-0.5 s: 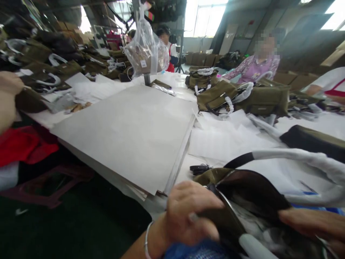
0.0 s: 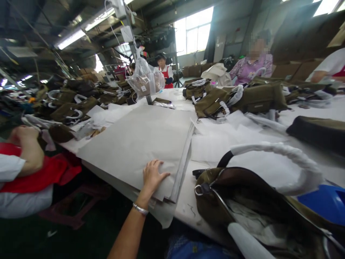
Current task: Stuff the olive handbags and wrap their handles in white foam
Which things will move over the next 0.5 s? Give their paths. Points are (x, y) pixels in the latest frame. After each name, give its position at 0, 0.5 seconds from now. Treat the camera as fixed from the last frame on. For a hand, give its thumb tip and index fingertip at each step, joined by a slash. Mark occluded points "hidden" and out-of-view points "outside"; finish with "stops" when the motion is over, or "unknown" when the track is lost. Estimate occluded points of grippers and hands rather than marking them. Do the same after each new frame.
left hand: (167, 172)/(163, 163) (161, 158)/(162, 161)

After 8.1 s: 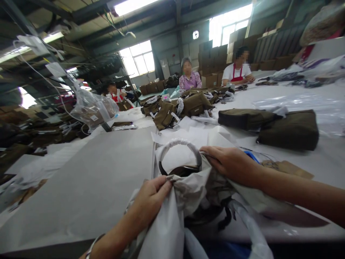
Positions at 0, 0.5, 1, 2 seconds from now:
grey-white stuffing paper sheet: (181, 201) (184, 207) (182, 184) (166, 193)
left hand: (176, 185)/(177, 196) (174, 192)/(178, 191) (193, 204)/(199, 189) (157, 209)/(157, 197)
right hand: (208, 158)/(201, 154) (202, 169)/(199, 169) (202, 167)/(192, 162) (190, 188)/(190, 190)

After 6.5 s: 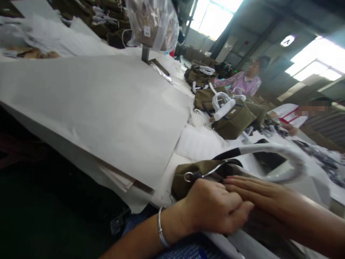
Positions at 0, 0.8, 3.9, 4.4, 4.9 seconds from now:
olive handbag with white-wrapped handles: (221, 186) (269, 207) (247, 212) (245, 210) (243, 212)
grey-white stuffing paper sheet: (286, 205) outside hidden hidden (258, 214)
left hand: (253, 210)/(232, 214) outside (261, 220)/(259, 217) (265, 223)/(264, 205) (256, 225)/(270, 211)
right hand: (260, 206)/(239, 189) outside/(315, 217) (283, 204)/(283, 200) (280, 202)/(276, 198) (306, 220)/(275, 198)

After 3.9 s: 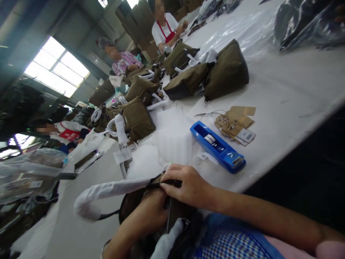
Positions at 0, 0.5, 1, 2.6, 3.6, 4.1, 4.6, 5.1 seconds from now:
olive handbag with white-wrapped handles: (164, 219) (161, 222) (159, 229) (158, 239) (163, 226) outside outside outside
left hand: (180, 201)/(185, 189) (179, 203)/(174, 183) (167, 230)/(166, 200) (172, 215)/(176, 205) outside outside outside outside/(85, 255)
right hand: (162, 187)/(158, 186) (163, 183)/(160, 184) (170, 185)/(167, 174) (169, 201)/(172, 187) unknown

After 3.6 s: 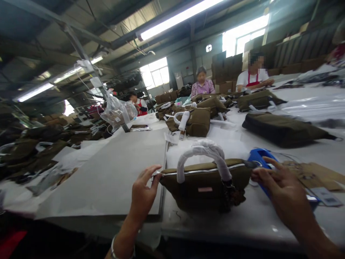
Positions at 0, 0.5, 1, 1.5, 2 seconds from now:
olive handbag with white-wrapped handles: (205, 186) (210, 189) (209, 194) (214, 190) (217, 191)
left hand: (161, 174)/(163, 168) (191, 171)/(200, 162) (189, 161)/(189, 180) (206, 162)/(199, 141) (208, 165)/(207, 159)

